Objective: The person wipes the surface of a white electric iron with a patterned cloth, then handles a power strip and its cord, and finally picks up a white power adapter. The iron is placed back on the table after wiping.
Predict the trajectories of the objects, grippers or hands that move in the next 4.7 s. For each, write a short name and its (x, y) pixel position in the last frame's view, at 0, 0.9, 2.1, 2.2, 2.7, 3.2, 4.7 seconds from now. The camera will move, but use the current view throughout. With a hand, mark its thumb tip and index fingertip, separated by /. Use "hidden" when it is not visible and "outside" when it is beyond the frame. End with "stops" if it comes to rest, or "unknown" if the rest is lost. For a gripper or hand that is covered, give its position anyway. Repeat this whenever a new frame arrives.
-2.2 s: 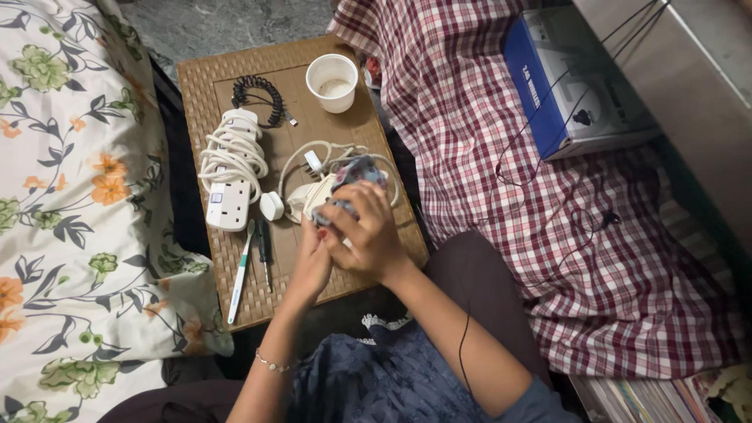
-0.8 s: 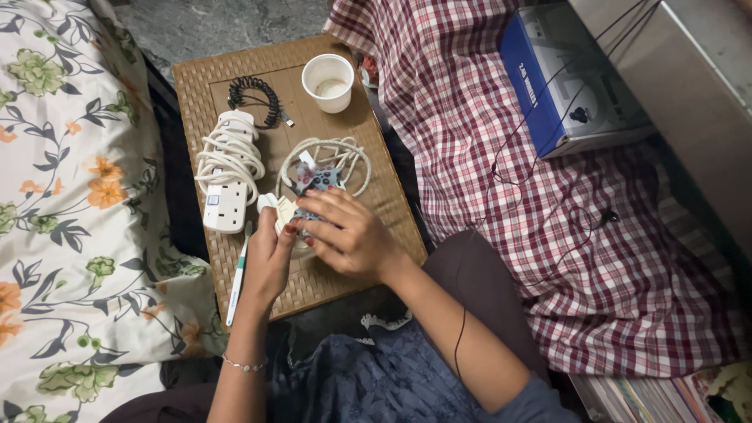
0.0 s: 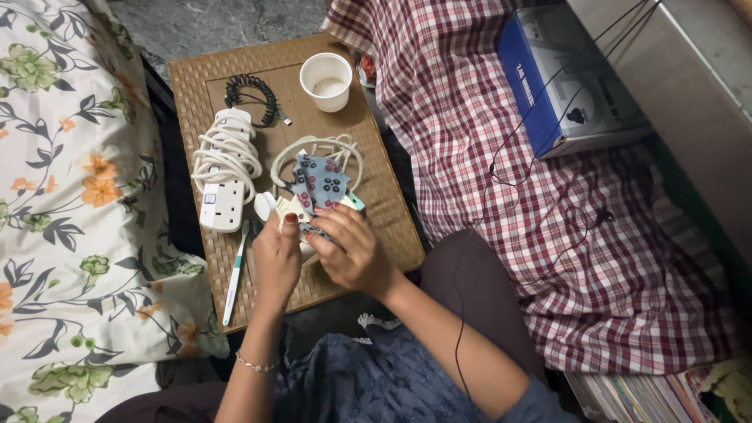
white electric iron: (311, 215) (304, 201) (302, 200) (304, 201) (304, 202) (303, 200) (291, 199)
blue patterned cloth: (318, 188) (336, 212) (317, 235) (319, 235) (321, 242) (321, 237) (340, 202)
left hand: (290, 216)/(298, 211) (283, 211)/(286, 211) (285, 213)/(288, 217) (287, 211)/(286, 218) (287, 212)/(287, 218) (286, 212)/(286, 219) (272, 210)/(281, 214)
right hand: (320, 246)/(314, 236) (316, 246)/(312, 241) (306, 263)/(304, 257) (307, 266)/(303, 259) (343, 228)/(348, 218) (336, 239)/(334, 230) (347, 213)/(351, 194)

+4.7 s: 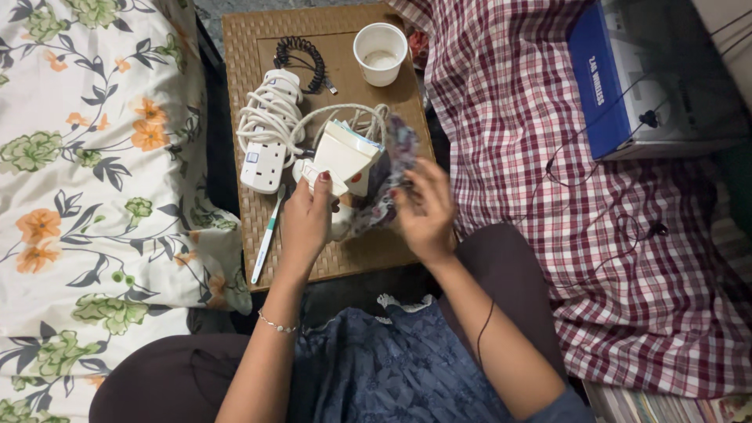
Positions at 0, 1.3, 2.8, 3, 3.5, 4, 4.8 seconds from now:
blue patterned cloth: (390, 176) (377, 201) (383, 194) (391, 178) (390, 167) (367, 221) (395, 183)
right hand: (395, 189)/(403, 170) (387, 193)/(399, 180) (383, 201)/(388, 193) (378, 202)/(391, 186) (374, 209)/(379, 194) (363, 225)/(364, 218) (408, 182)/(405, 178)

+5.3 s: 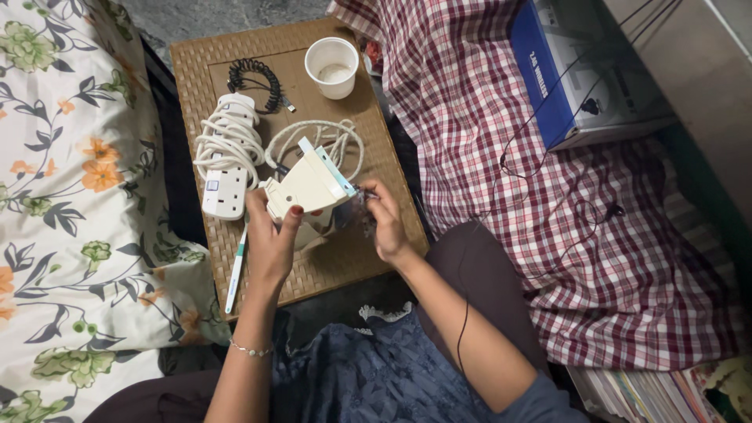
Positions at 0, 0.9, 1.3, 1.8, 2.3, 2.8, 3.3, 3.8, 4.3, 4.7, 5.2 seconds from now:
white electric iron: (309, 194) (321, 196) (285, 204) (301, 195) (309, 202) (308, 206) (307, 203) (321, 204) (320, 209) (320, 210) (343, 226)
blue patterned cloth: (358, 209) (350, 225) (329, 219) (343, 189) (348, 174) (335, 183) (338, 192) (357, 204) (355, 204) (358, 221) (376, 237)
left hand: (297, 206)/(276, 193) (304, 204)/(286, 183) (293, 205)/(262, 182) (332, 222)/(285, 170) (326, 228)/(280, 173) (331, 225)/(295, 179) (334, 230)/(278, 166) (347, 236)/(288, 166) (330, 217)/(302, 188) (327, 217)/(310, 193) (354, 252)/(344, 211)
right hand: (368, 200)/(358, 191) (366, 193)/(350, 186) (325, 239)/(328, 229) (347, 202)/(347, 179) (365, 179)/(349, 170) (355, 189)/(346, 179) (355, 195)/(346, 191) (363, 204)/(352, 199) (355, 202)/(348, 198) (358, 208)/(350, 201) (368, 207)/(336, 209)

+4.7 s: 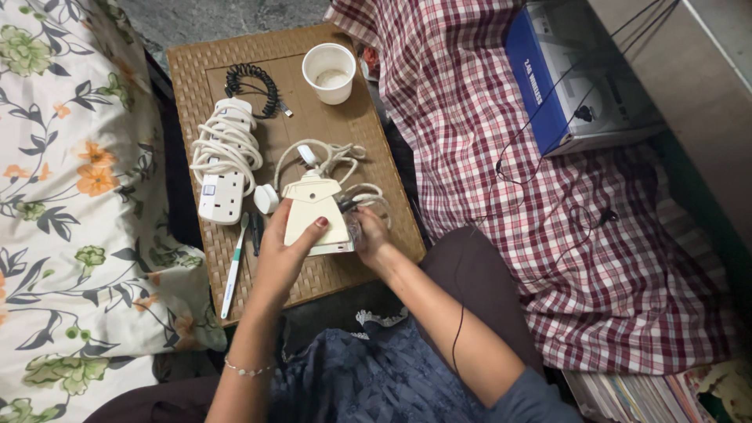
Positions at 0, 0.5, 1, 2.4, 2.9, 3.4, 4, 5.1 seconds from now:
white electric iron: (316, 214) (339, 229) (341, 213) (334, 204) (325, 207) (324, 214) stops
blue patterned cloth: (354, 223) (372, 239) hidden (354, 254) (348, 284) (372, 199) (342, 210) (300, 224)
left hand: (323, 221)/(306, 196) (350, 255)/(340, 214) (357, 259)/(338, 210) (332, 227)/(321, 219) (311, 226)/(305, 226) (312, 235)/(303, 226) (314, 235)/(307, 234) (261, 226)/(290, 210)
right hand: (354, 211)/(346, 204) (364, 210)/(332, 212) (373, 229)/(344, 225) (368, 227)/(356, 233) (349, 269)/(339, 275) (379, 188)/(371, 192) (340, 219)/(334, 205) (315, 230)/(306, 212)

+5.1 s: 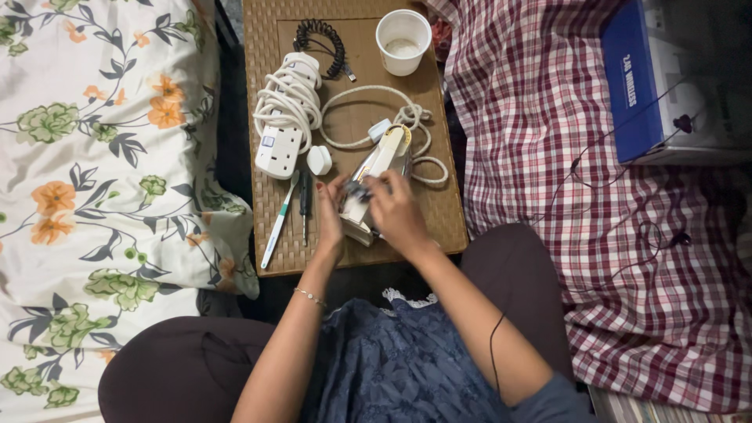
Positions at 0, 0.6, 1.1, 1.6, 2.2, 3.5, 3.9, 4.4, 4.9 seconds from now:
blue patterned cloth: (358, 190) (390, 127) (405, 163) (387, 215) (412, 137) (380, 231) (405, 189) (348, 192) (359, 194)
left hand: (318, 186)/(345, 175) (374, 206)/(351, 177) (375, 213)/(360, 172) (383, 232)/(366, 172) (395, 242)/(369, 170) (384, 217)/(357, 171) (397, 226)/(365, 170) (351, 198)/(343, 181) (359, 208)/(356, 185)
right hand: (372, 199)/(367, 179) (404, 136)/(399, 118) (411, 167)/(409, 157) (390, 224)/(395, 218) (412, 145)/(411, 129) (389, 235)/(390, 228) (405, 188)/(411, 171) (401, 177)/(400, 172) (370, 177)/(400, 152)

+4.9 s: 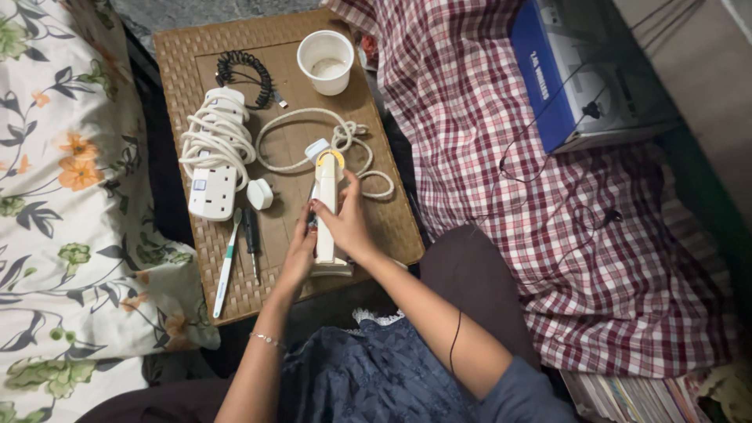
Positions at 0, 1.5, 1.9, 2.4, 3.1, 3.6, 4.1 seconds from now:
white electric iron: (330, 211) (330, 211) (328, 218) (327, 221) (326, 215) (320, 217) (330, 228)
blue patterned cloth: (311, 220) (311, 207) (313, 245) (313, 193) (312, 194) (303, 256) (292, 246)
left hand: (314, 234)/(308, 210) (312, 203)/(305, 197) (313, 246)/(308, 242) (309, 195)/(308, 187) (308, 193)/(308, 185) (306, 258)/(303, 248) (291, 245)/(292, 234)
right hand: (316, 203)/(342, 173) (328, 203)/(344, 169) (322, 205)/(341, 173) (320, 209)/(339, 176) (321, 206)/(339, 173) (326, 206)/(337, 177) (469, 401)/(458, 375)

